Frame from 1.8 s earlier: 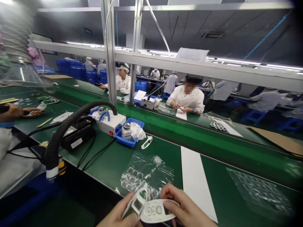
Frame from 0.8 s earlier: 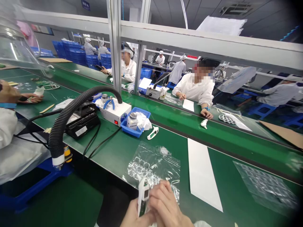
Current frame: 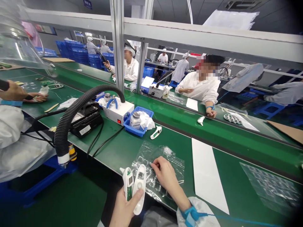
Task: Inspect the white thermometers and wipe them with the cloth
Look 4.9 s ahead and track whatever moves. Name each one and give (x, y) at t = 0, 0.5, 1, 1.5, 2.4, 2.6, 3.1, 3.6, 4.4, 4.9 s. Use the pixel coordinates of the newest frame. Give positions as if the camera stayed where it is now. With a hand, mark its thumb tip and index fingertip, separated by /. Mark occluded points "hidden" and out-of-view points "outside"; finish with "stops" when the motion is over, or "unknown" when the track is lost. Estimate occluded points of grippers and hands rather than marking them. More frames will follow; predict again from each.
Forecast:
white thermometer body with green circuit board: (128, 184) (131, 187) (134, 187) (120, 190) (53, 192) (45, 197) (74, 205) (79, 208) (117, 199) hidden
white thermometer front cover: (139, 189) (143, 192) (145, 192) (133, 195) (68, 180) (61, 186) (89, 192) (103, 205) (122, 198) hidden
small clear display lens: (151, 165) (149, 175) (148, 177) (135, 180) (66, 175) (58, 180) (86, 182) (102, 189) hidden hidden
left hand: (143, 187)/(140, 185) (145, 190)/(142, 188) (149, 191)/(145, 187) (136, 196)/(130, 185) (46, 185)/(66, 185) (38, 191)/(59, 192) (65, 198)/(84, 195) (74, 198)/(89, 190) (123, 194)/(124, 184) unknown
right hand: (153, 164)/(154, 167) (150, 173)/(154, 179) (149, 178)/(154, 181) (134, 184)/(134, 192) (72, 172)/(71, 185) (66, 176)/(65, 190) (93, 180)/(86, 197) (108, 195)/(94, 212) (120, 217)/(117, 198) unknown

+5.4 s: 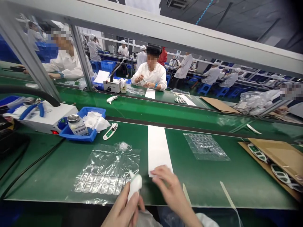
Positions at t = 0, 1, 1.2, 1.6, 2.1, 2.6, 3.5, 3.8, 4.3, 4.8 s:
white thermometer body with green circuit board: hidden (148, 171) (139, 177) (133, 183) (126, 184) (129, 159) (122, 99) stops
white thermometer front cover: hidden (149, 172) (140, 178) (134, 183) (127, 184) (129, 159) (122, 99) stops
white thermometer body with green circuit board: (110, 131) (110, 131) (110, 131) (110, 131) (110, 131) (110, 131) (115, 129) (118, 134) (101, 144) (98, 168)
right hand: (152, 179)/(148, 176) (153, 170)/(155, 177) (146, 168)/(147, 175) (144, 170)/(144, 176) (142, 173)/(145, 176) (141, 154)/(139, 152) (130, 127)/(130, 126) (120, 129)/(122, 129) (123, 142)/(124, 144) (144, 141)/(145, 143)

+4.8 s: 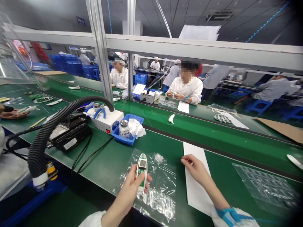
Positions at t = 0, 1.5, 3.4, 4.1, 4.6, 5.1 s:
white thermometer body with green circuit board: (142, 172) hidden (109, 205) (113, 198) (120, 199) (101, 208)
white thermometer front cover: (295, 162) (295, 162) (121, 202) (126, 199) (133, 199) (118, 202)
small clear display lens: hidden hidden (138, 173) (132, 181) (134, 184) (118, 186)
right hand: (183, 159)/(183, 161) (212, 162)/(211, 165) (140, 171)/(139, 174) (136, 177)/(137, 185) (137, 181)/(140, 184) (114, 193)/(119, 193)

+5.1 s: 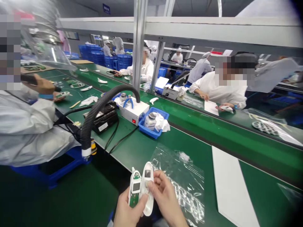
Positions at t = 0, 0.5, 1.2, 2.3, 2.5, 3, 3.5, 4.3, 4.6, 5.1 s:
white thermometer body with green circuit board: (135, 189) (72, 185) (76, 183) (99, 190) (77, 190) (66, 184) (71, 187) (103, 182) (107, 177) (111, 180)
white thermometer front cover: (148, 188) (93, 170) (101, 173) (123, 183) (102, 176) (97, 173) (103, 175) (124, 177) (126, 174) (131, 180)
white wiping cloth: (162, 124) (162, 124) (162, 124) (162, 124) (162, 124) (162, 124) (162, 124) (164, 120) (165, 119) (155, 122)
small clear display lens: (148, 173) (80, 167) (84, 170) (111, 178) (87, 174) (79, 170) (83, 173) (113, 169) (118, 164) (122, 169)
left hand: (150, 193)/(144, 196) (68, 175)/(82, 179) (72, 175)/(85, 179) (112, 185)/(109, 186) (92, 179)/(89, 182) (82, 174)/(78, 178) (86, 180)/(85, 183) (114, 182)/(112, 184) (117, 177)/(116, 177) (119, 181)/(120, 179)
right hand: (148, 179)/(150, 180) (87, 160)/(83, 176) (90, 165)/(88, 180) (119, 176)/(109, 193) (97, 169)/(90, 183) (88, 167)/(80, 178) (91, 172)/(82, 184) unknown

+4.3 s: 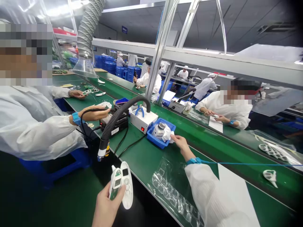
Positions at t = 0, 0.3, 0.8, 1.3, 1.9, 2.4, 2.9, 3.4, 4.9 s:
white thermometer body with green circuit board: (115, 183) (119, 179) (123, 183) (121, 198) (121, 201) (127, 197) (148, 189) (180, 203) outside
white thermometer front cover: (126, 185) (130, 181) (133, 187) (133, 206) (134, 210) (140, 206) (163, 200) (202, 220) outside
white wiping cloth: (172, 132) (173, 130) (165, 132) (137, 191) outside (171, 131) (169, 133) stops
small clear display lens: (125, 172) (129, 168) (133, 174) (134, 181) (135, 191) (141, 188) (165, 183) (207, 210) hidden
left hand: (126, 184)/(122, 187) (129, 180)/(126, 180) (131, 185)/(130, 183) (130, 202)/(129, 204) (133, 207)/(129, 212) (139, 202)/(134, 209) (163, 197)/(157, 184) (183, 195)/(183, 200) outside

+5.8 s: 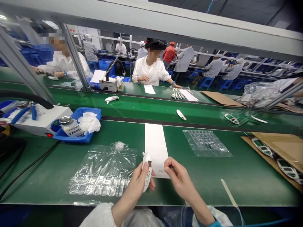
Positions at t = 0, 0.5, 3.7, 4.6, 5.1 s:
white thermometer body with green circuit board: (146, 172) (145, 180) (155, 107) stops
white thermometer front cover: (148, 173) (146, 180) (155, 106) stops
white thermometer body with green circuit board: (232, 119) (232, 119) (150, 128) outside hidden
white thermometer front cover: (258, 119) (258, 119) (158, 152) outside outside
left hand: (148, 160)/(154, 172) (138, 165)/(149, 185) unknown
right hand: (165, 165)/(166, 172) (146, 168)/(146, 174) (165, 148)/(162, 151) (104, 201)/(102, 211) (118, 146)/(118, 149)

